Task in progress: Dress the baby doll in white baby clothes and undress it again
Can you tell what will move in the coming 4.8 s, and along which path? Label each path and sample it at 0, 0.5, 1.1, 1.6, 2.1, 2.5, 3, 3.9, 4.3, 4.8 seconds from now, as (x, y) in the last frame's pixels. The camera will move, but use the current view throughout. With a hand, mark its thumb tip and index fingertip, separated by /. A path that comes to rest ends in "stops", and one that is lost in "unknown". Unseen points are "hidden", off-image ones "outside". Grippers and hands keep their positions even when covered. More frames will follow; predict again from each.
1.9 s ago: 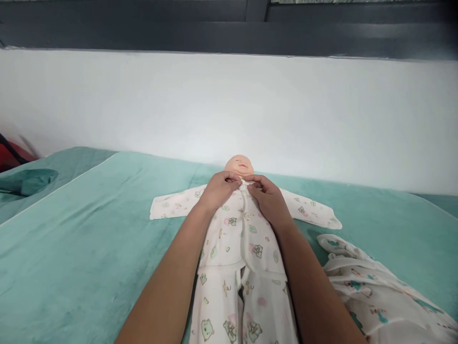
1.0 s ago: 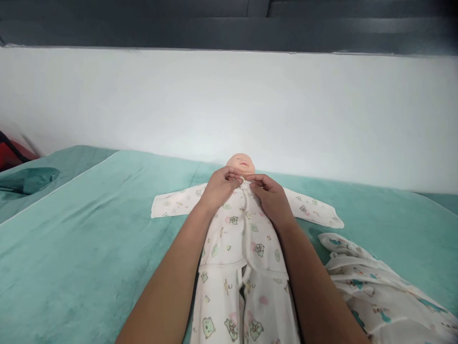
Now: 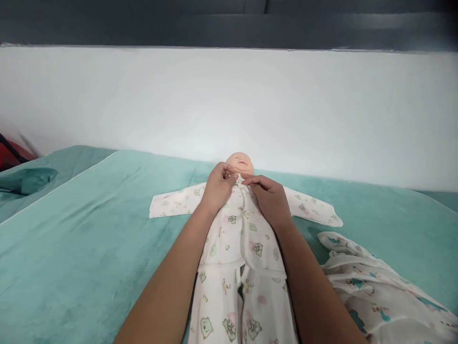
left hand: (236, 176)/(235, 175) (235, 176)/(238, 177) (240, 176)/(237, 186) (238, 177)/(236, 185) (237, 177)/(232, 186) (235, 177)/(231, 186) (234, 176)/(235, 182) (240, 185)/(249, 188) (245, 190)/(247, 195) (244, 194)/(248, 189)
right hand: (253, 185)/(243, 184) (249, 188)/(238, 186) (251, 185)/(244, 178) (247, 184)/(238, 177) (248, 184)/(240, 175) (249, 184)/(239, 179) (254, 182)/(243, 176) (253, 186)/(242, 173) (254, 186)/(245, 186) (252, 185)/(246, 188)

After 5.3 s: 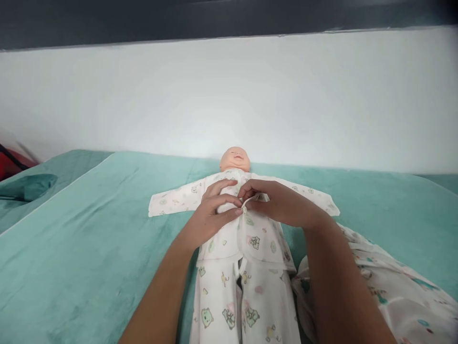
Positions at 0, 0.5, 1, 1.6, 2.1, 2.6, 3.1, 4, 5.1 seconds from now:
white baby shirt with bear print: (242, 226) (244, 229) (247, 229) (256, 225) (271, 222) (272, 222) (267, 225) (291, 238) (285, 197)
left hand: (242, 210)/(244, 211) (247, 212)/(241, 214) (234, 208)/(229, 211) (230, 202)/(222, 206) (191, 199)/(189, 200) (178, 195)/(186, 185) (199, 188)/(204, 184) (199, 192)/(204, 179) (191, 185)/(194, 191)
right hand: (252, 203)/(242, 204) (241, 200)/(239, 203) (239, 185)/(245, 198) (266, 173)/(266, 173) (294, 201)/(295, 197) (292, 198)/(300, 193) (269, 189)/(271, 189) (283, 191)/(281, 182) (199, 195)/(203, 197)

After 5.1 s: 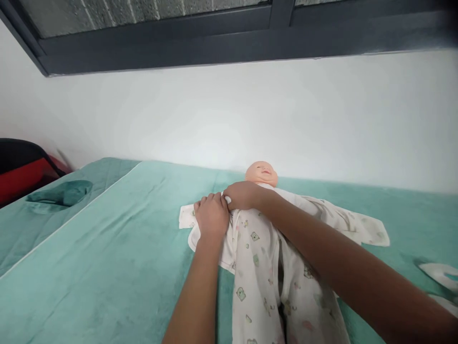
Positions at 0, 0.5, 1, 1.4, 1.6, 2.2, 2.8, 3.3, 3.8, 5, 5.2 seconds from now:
baby doll: (261, 176) (275, 173) (302, 165) (273, 176) (270, 175) (266, 176) (262, 177) (251, 169) (251, 175) (258, 200) (258, 200)
white baby shirt with bear print: (326, 216) (329, 219) (236, 237) (338, 221) (338, 221) (338, 221) (349, 263) (347, 251) (341, 262) stops
white baby pants with bear print: (270, 277) (270, 277) (270, 277) (270, 277) (270, 277) (270, 277) (270, 277) (270, 277) (270, 277) (276, 296) (277, 308)
left hand: (221, 197)/(222, 202) (220, 194)/(226, 197) (212, 206)/(214, 193) (231, 209)/(232, 191) (224, 206)/(226, 195) (222, 206)/(225, 192) (309, 212)/(308, 206) (296, 194)/(300, 191) (309, 205)/(304, 201) (247, 216)/(240, 237) (248, 231)/(239, 245)
right hand: (229, 207)/(232, 209) (241, 200)/(238, 201) (264, 189)/(262, 195) (241, 201)/(235, 200) (243, 194)/(238, 197) (318, 211)/(305, 198) (325, 206)/(313, 193) (338, 207)/(325, 191) (354, 192)/(345, 185) (283, 217)/(308, 227) (286, 220)/(306, 236)

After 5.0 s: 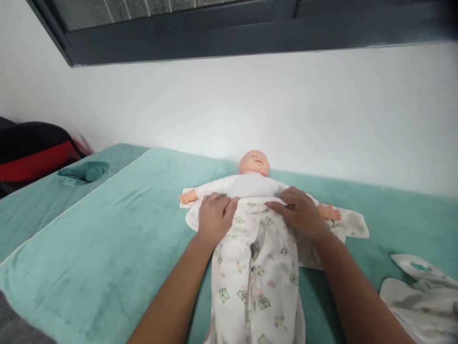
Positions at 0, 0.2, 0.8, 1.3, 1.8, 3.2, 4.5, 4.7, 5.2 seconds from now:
baby doll: (252, 185) (252, 185) (252, 185) (252, 185) (252, 185) (252, 185) (252, 185) (252, 185) (257, 197)
white baby pants with bear print: (255, 268) (255, 277) (255, 288) (255, 289) (255, 289) (257, 304) hidden outside (205, 276)
left hand: (235, 199)/(228, 216) (235, 211)/(226, 223) (236, 228)/(228, 233) (242, 274)/(230, 257) (232, 286)/(224, 262) outside/(237, 325) unknown
right hand: (267, 202)/(289, 213) (270, 206)/(288, 221) (276, 261)/(285, 267) (277, 298)/(276, 260) (287, 298)/(287, 295) outside unknown

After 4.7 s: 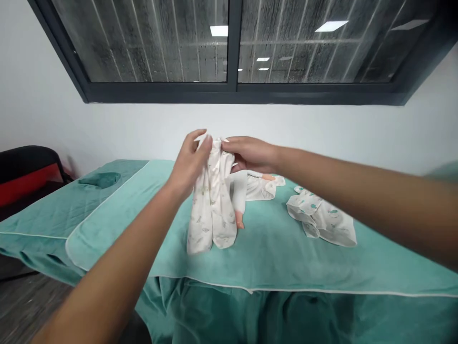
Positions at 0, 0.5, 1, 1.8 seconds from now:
baby doll: (240, 186) (230, 179) (229, 172) (182, 172)
white baby pants with bear print: (213, 196) (211, 220) (210, 225) (210, 225)
left hand: (212, 143)/(207, 137) (209, 187)/(205, 177) (227, 172)/(227, 174) (175, 174)/(177, 179)
right hand: (220, 142)/(220, 148) (224, 165)/(226, 159) unknown

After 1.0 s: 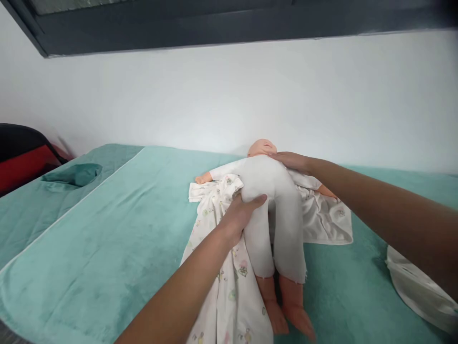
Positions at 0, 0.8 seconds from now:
baby doll: (263, 182) (178, 173)
left hand: (266, 193)/(261, 187) (164, 183)/(170, 188)

